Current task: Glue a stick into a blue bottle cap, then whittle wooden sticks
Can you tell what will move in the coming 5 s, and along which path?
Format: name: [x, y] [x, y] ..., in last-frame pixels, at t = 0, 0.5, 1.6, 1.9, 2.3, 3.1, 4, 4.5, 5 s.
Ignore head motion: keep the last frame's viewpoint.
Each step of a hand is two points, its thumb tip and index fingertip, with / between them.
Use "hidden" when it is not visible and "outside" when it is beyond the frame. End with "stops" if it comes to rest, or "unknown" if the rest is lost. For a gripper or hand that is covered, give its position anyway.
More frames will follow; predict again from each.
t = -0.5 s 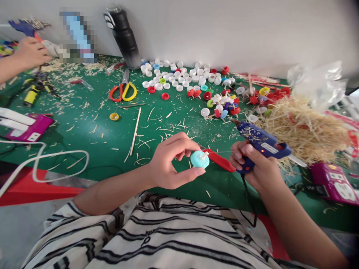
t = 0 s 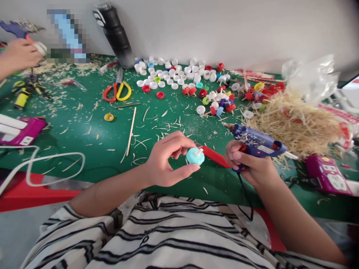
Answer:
turquoise bottle cap with stick: [195, 156] [200, 159] [203, 162] [204, 162] [202, 160] [191, 143] [199, 151] [204, 119] [223, 86]
blue hot glue gun: [255, 140] [251, 145] [245, 150] [247, 147] [279, 117] [290, 115] [269, 126] [308, 116] [295, 113]
left hand: [202, 170]/[198, 153] [205, 170]/[203, 157] [207, 173]/[206, 161] [206, 171]/[205, 161] [204, 170]/[204, 160] [194, 152]/[195, 143] [199, 158]/[204, 144] [206, 126]/[205, 117] [224, 89]/[219, 87]
right hand: [232, 154]/[234, 153] [230, 160]/[234, 159] [227, 164]/[229, 166] [220, 157]/[223, 157] [251, 131]/[248, 128] [264, 124]/[265, 124] [242, 133]/[246, 131] [278, 119]/[276, 123] [302, 114]/[260, 126]

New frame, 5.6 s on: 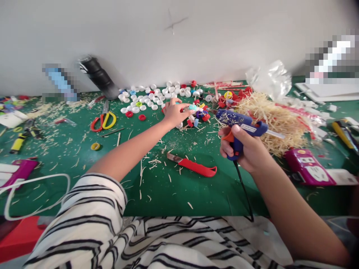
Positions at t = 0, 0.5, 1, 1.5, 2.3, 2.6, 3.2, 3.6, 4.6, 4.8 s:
left hand: [192, 111]/[190, 107] [191, 110]/[188, 110] [190, 111]/[187, 110] [190, 107]/[187, 110] [191, 111]/[187, 110] [190, 112]/[186, 112] [187, 115]/[184, 114] [188, 115]/[187, 113] [186, 112]/[185, 113] [187, 117]/[184, 113]

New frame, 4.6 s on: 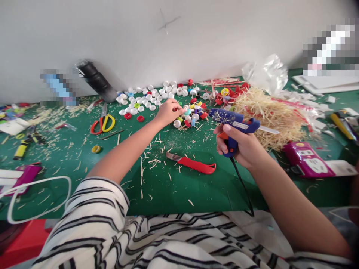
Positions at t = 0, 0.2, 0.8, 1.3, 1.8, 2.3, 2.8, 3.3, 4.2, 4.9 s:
turquoise bottle cap with stick: hidden hidden hidden hidden hidden hidden hidden [185, 105] [203, 126] [203, 128]
left hand: [184, 111]/[182, 112] [185, 116]/[182, 112] [193, 130]/[181, 111] [192, 120]/[184, 104] [186, 106]/[189, 105] [188, 104]/[190, 108] [185, 106]/[188, 108] [181, 102]/[185, 102] [202, 123]/[205, 122] [201, 123]/[203, 125]
right hand: [222, 126]/[217, 133] [222, 126]/[217, 133] [221, 126]/[216, 134] [222, 126]/[217, 134] [222, 126]/[217, 134] [222, 126]/[218, 133] [222, 126]/[217, 134] [220, 127]/[218, 133] [216, 127]/[215, 124] [214, 129]/[213, 125]

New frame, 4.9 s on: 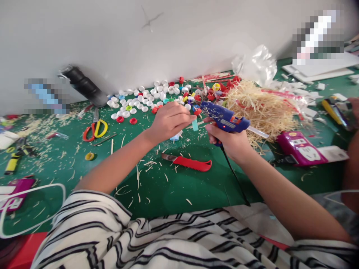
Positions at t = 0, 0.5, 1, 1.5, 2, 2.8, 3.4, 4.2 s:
turquoise bottle cap with stick: [195, 126] [196, 129] [198, 129] [199, 129] [201, 123] [189, 91] hidden hidden
blue hot glue gun: [224, 117] [225, 119] [228, 116] [228, 117] [229, 111] [201, 74] [191, 84] [200, 88]
pale blue bottle cap with stick: [175, 137] hidden hidden hidden [174, 137] [178, 107] [174, 109] [170, 110]
left hand: [192, 121]/[194, 123] [194, 125]/[196, 126] [194, 125]/[197, 124] [195, 135]/[194, 127] [179, 141]/[183, 128] [179, 111]/[184, 102] [177, 113]/[178, 106] [146, 125]/[148, 116]
right hand: [206, 126]/[205, 122] [204, 127]/[207, 127] [206, 127]/[209, 126] [206, 126]/[209, 127] [208, 122]/[213, 122] [193, 87]/[195, 87] [190, 96]/[191, 93] [195, 102]/[198, 100]

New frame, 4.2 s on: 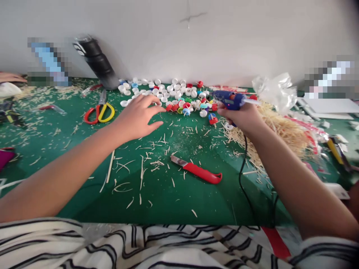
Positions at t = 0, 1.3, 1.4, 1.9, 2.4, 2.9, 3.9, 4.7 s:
blue hot glue gun: [229, 99] [220, 159] [227, 164] [256, 205] [252, 195] [247, 191] stops
red utility knife: [196, 170] [196, 170] [196, 170] [196, 170] [196, 170] [196, 170] [190, 162] [182, 153]
long wooden stick: [111, 166] [110, 156] [105, 156] [103, 154] [121, 126] [186, 136] [153, 118] [151, 139]
left hand: [162, 122]/[166, 113] [118, 142]/[118, 134] [117, 142]/[117, 134] [119, 141]/[115, 137] [119, 114]/[119, 111] [178, 84]/[168, 120] [174, 86]/[164, 108] [182, 104]/[170, 116]
right hand: [217, 111]/[220, 109] [229, 163]/[220, 154] [238, 169]/[228, 159] [269, 213]/[259, 195] [266, 206]/[252, 188] [264, 201]/[253, 186] [191, 167]/[189, 160] [177, 156]/[182, 158]

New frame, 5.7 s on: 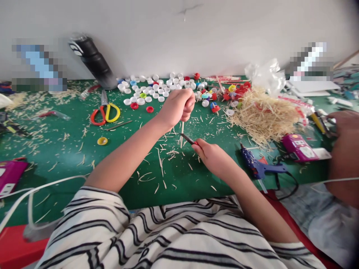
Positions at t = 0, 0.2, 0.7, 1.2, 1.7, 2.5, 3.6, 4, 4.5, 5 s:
left hand: [194, 91]/[185, 103] [194, 90]/[184, 103] [195, 85]/[184, 102] [194, 84]/[184, 102] [187, 85]/[177, 99] [187, 78]/[178, 100] [193, 80]/[182, 104] [193, 78]/[182, 104] [193, 79]/[184, 104] [198, 80]/[182, 106]

